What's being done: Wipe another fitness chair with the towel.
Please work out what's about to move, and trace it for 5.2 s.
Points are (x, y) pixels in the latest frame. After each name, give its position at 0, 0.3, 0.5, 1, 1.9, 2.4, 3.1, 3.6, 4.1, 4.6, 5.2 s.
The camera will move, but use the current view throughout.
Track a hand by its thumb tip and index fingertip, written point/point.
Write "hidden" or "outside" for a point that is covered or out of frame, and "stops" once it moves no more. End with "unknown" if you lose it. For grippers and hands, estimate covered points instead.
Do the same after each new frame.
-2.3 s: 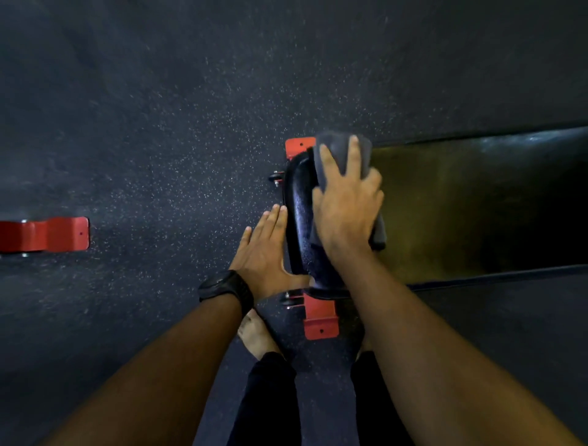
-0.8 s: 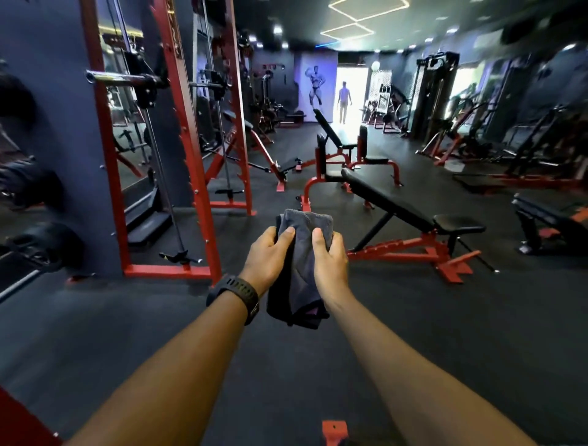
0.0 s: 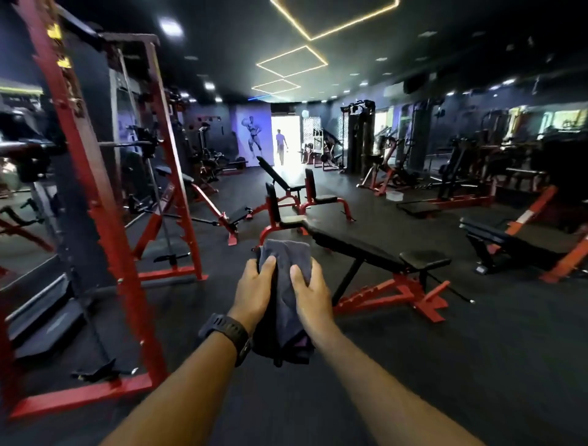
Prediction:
gray folded towel: (283, 299) (301, 256) (313, 239) (311, 221) (325, 219) (317, 224) (319, 223) (320, 224) (324, 226) (325, 226) (319, 224)
left hand: (271, 255)/(274, 264) (299, 223)/(296, 229) (308, 210)/(308, 217) (307, 200)/(307, 208) (319, 206)/(317, 211) (311, 218)/(309, 221) stops
right hand: (294, 265)/(302, 254) (310, 231)/(317, 225) (320, 217)/(329, 215) (316, 204)/(322, 204) (327, 208)/(328, 211) (315, 218)/(315, 215) (312, 224)/(312, 218) (315, 225)/(313, 220) (317, 227)/(318, 221) (318, 226)/(317, 221) (314, 222)/(311, 218)

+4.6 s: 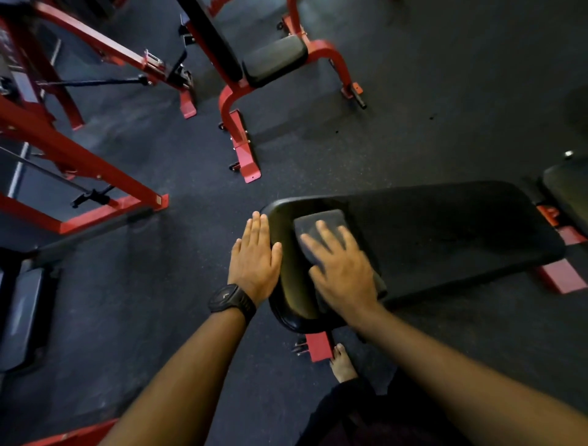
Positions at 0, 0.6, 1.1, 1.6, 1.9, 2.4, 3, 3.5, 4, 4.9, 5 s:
gray folded towel: (334, 257) (315, 251) (323, 262) (328, 266) (382, 224) (379, 218) (395, 222) (413, 216) (402, 208) (393, 217) (423, 212)
left hand: (277, 240)/(262, 214) (284, 245)/(268, 214) (284, 242)/(268, 212) (288, 237)/(274, 210) (303, 235)/(280, 204) (312, 236)/(282, 209) (322, 234)/(298, 204) (335, 229)/(313, 201) (344, 223)/(326, 199) (358, 222)/(338, 200) (363, 222)/(340, 200)
right hand: (311, 265)/(305, 231) (291, 257)/(282, 226) (299, 268)/(294, 237) (306, 273)/(299, 240) (362, 226)/(363, 196) (360, 220)/(360, 189) (372, 222)/(374, 193) (392, 216)/(391, 189) (383, 207)/(382, 180) (376, 216)/(367, 188) (403, 212)/(402, 184)

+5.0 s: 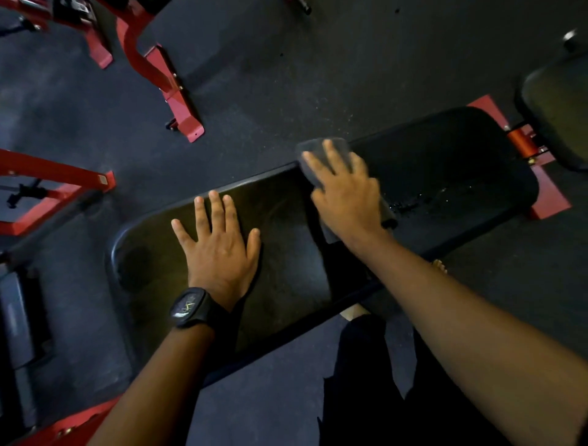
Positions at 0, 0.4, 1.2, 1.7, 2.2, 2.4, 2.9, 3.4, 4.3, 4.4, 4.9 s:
gray folded towel: (340, 189) (309, 203) (347, 239) (370, 236) (387, 233) (353, 185) (363, 175) (373, 174) (409, 198) (403, 170) (408, 172)
left hand: (254, 225)/(224, 196) (264, 223)/(234, 193) (295, 215)/(267, 185) (302, 208)/(274, 180) (313, 200)/(285, 173) (316, 197)/(287, 170) (325, 190)/(300, 162) (338, 188)/(309, 163) (359, 175)/(337, 147) (360, 171)/(338, 146) (369, 165)/(345, 144)
right hand: (315, 194)/(309, 153) (287, 209)/(270, 172) (322, 248)/(312, 212) (343, 243)/(333, 206) (359, 242)/(353, 202) (330, 190)/(314, 157) (342, 180)/(327, 147) (352, 178)/(336, 147) (385, 209)/(367, 180) (382, 175)/(365, 145) (386, 175)/(371, 146)

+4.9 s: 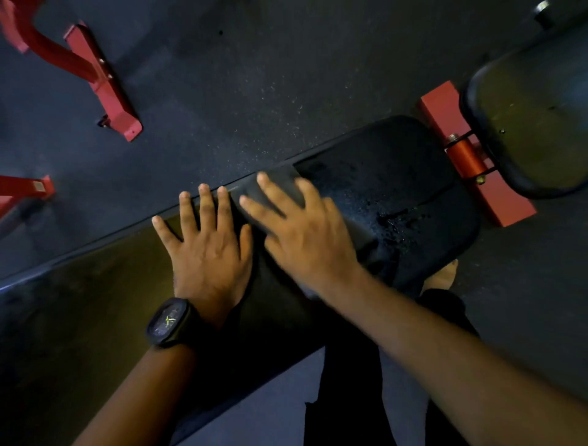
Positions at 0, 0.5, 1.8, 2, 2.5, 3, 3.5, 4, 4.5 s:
gray folded towel: (300, 225) (309, 225) (408, 180) (390, 232) (394, 225) (420, 222) (444, 205) (459, 204) (461, 163)
left hand: (244, 219)/(218, 187) (256, 216)/(232, 182) (300, 196)/(273, 163) (307, 195)/(278, 163) (317, 191)/(284, 160) (331, 185)/(297, 153) (355, 171)/(325, 140) (363, 163)/(332, 135) (366, 160)/(336, 135)
right hand: (271, 230)/(247, 193) (279, 232)/(256, 194) (380, 181)/(378, 135) (362, 241)/(347, 201) (368, 235)/(351, 199) (389, 230)/(382, 187) (411, 213)/(406, 170) (422, 207)/(427, 163) (434, 158)/(434, 121)

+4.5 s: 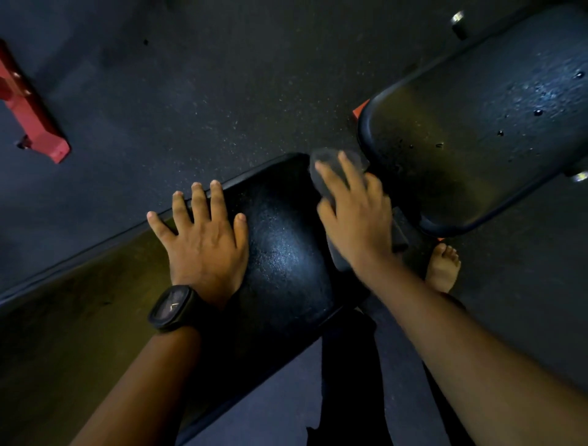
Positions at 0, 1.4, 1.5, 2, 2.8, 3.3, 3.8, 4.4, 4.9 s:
gray folded towel: (351, 207) (371, 231) (392, 198) (415, 155) (472, 112) (500, 87) (457, 108) (511, 65) (551, 50)
left hand: (240, 215)/(211, 184) (305, 198)/(280, 165) (320, 191)/(297, 157) (365, 171)/(335, 138) (422, 192)/(359, 120) (426, 193)/(363, 118) (401, 162)/(359, 115) (410, 148)/(374, 111) (438, 126)/(397, 92)
right hand: (323, 202)/(321, 162) (349, 241)/(329, 206) (370, 205)/(347, 176) (381, 179)/(361, 139) (436, 122)/(429, 75) (460, 99)/(453, 51) (428, 121)/(416, 75) (474, 77)/(470, 24) (508, 65)/(505, 10)

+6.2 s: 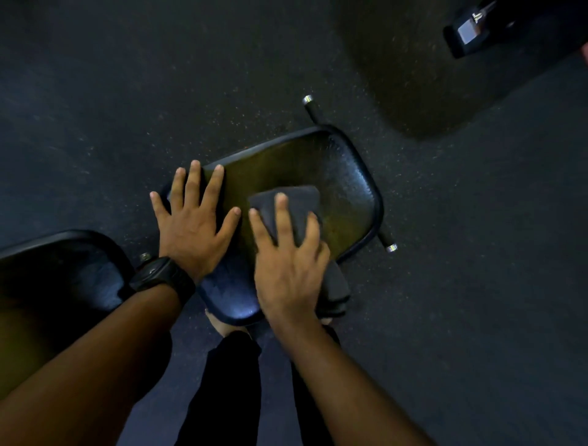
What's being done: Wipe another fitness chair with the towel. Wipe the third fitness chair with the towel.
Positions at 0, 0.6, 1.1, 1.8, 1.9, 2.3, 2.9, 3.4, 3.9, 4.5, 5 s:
gray folded towel: (294, 248) (202, 281) (61, 84) hidden hidden hidden hidden hidden hidden hidden hidden
left hand: (237, 208)/(217, 167) (158, 225)/(163, 205) outside unknown
right hand: (264, 244)/(256, 209) (177, 275)/(173, 240) outside unknown

